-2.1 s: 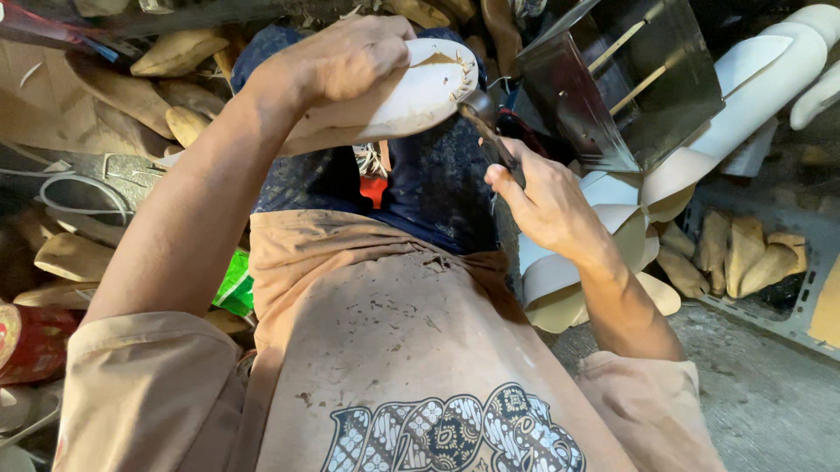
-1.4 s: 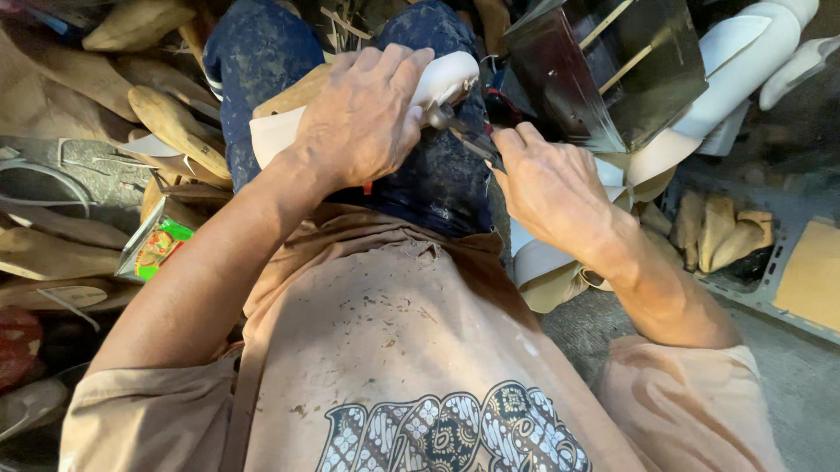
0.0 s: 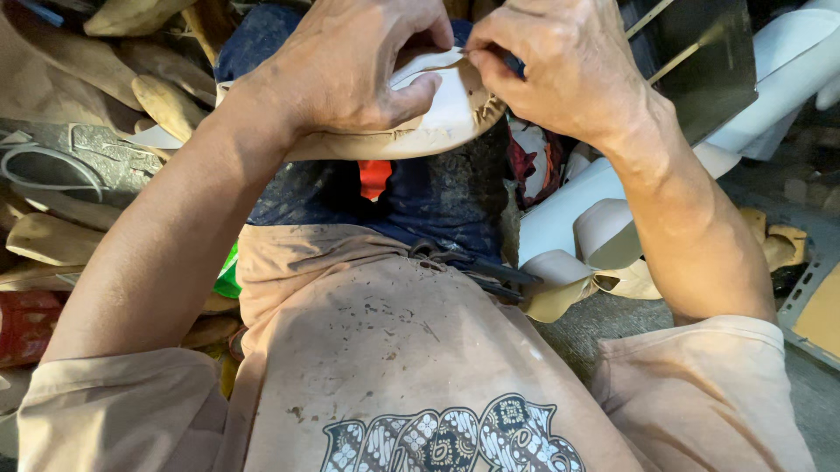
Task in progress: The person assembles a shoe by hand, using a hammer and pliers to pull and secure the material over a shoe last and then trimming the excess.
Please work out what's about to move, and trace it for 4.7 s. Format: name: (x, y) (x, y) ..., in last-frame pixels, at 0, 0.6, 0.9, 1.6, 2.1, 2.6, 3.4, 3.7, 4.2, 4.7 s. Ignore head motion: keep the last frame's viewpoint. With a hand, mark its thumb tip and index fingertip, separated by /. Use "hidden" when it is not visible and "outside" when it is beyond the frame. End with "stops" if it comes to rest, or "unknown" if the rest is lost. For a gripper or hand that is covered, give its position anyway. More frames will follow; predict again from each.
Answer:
white shoe on a wooden last: (374, 111) (370, 118) (369, 117) (364, 129) (355, 123) (351, 115) (358, 111) (359, 116) stops
black-handled metal pliers: (475, 269) (475, 269) (475, 269) (475, 269) (489, 224) (476, 154) (476, 145) (475, 150) (476, 152) (491, 191)
left hand: (426, 97)/(443, 57) (415, 70)/(433, 60) (414, 65)/(427, 56) (425, 144)/(428, 83) (412, 150)/(414, 75) (420, 131)/(417, 72) (423, 124)/(418, 72) (418, 127)/(416, 80) (437, 134)/(423, 89) (433, 125)/(422, 82)
right hand: (489, 51)/(481, 52) (478, 53)/(472, 64) (455, 67)/(464, 58) (501, 205)/(515, 203) (483, 260)/(461, 223) (484, 185)/(484, 143) (482, 184)/(477, 175) (477, 179)/(474, 177) (481, 182)/(489, 173) (482, 218)/(467, 205)

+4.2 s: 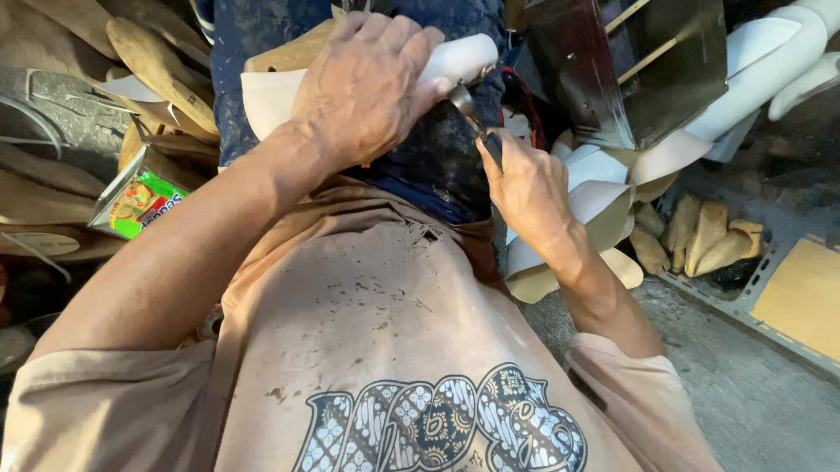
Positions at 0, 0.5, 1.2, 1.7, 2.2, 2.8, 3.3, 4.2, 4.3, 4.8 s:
white shoe on a wooden last: (365, 76) (363, 79) (366, 82) (378, 85) (372, 103) (349, 84) (357, 92) (348, 129) (346, 123) (361, 139)
black-handled metal pliers: (480, 128) (495, 167) (495, 126) (494, 131) (486, 154) (474, 237) stops
left hand: (448, 100)/(436, 53) (443, 93)/(435, 46) (451, 103)/(449, 39) (452, 99)/(453, 51) (459, 127)/(461, 65) (456, 87)/(424, 62) (442, 85)/(431, 63) (455, 130)/(433, 86) (455, 118)/(430, 77) (443, 100)/(441, 103)
right hand: (482, 161)/(491, 152) (484, 193)/(468, 182) (491, 165)/(488, 158) (487, 153)/(477, 157) (483, 173)/(489, 179) (503, 148)/(495, 113) unknown

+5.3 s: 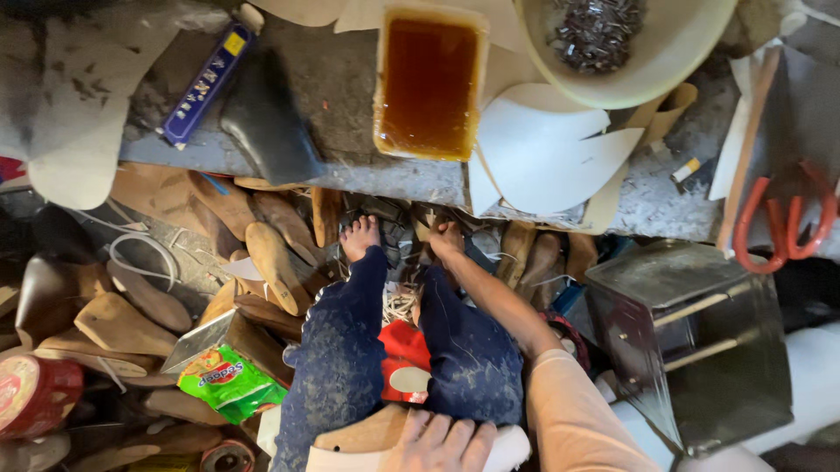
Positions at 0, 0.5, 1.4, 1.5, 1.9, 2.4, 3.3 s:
white shoe on a wooden last: (409, 446) (434, 443) (419, 447) (419, 454) (419, 447) outside (420, 450)
left hand: (495, 435)/(488, 431) outside/(506, 432) (497, 470)/(492, 423) (497, 468)/(491, 424) (480, 468)/(488, 421) outside/(500, 445) outside/(442, 418)
right hand: (425, 238)/(440, 234) (492, 276)/(491, 267) (483, 239)/(485, 251) (499, 270)/(505, 288) outside/(628, 465) outside outside

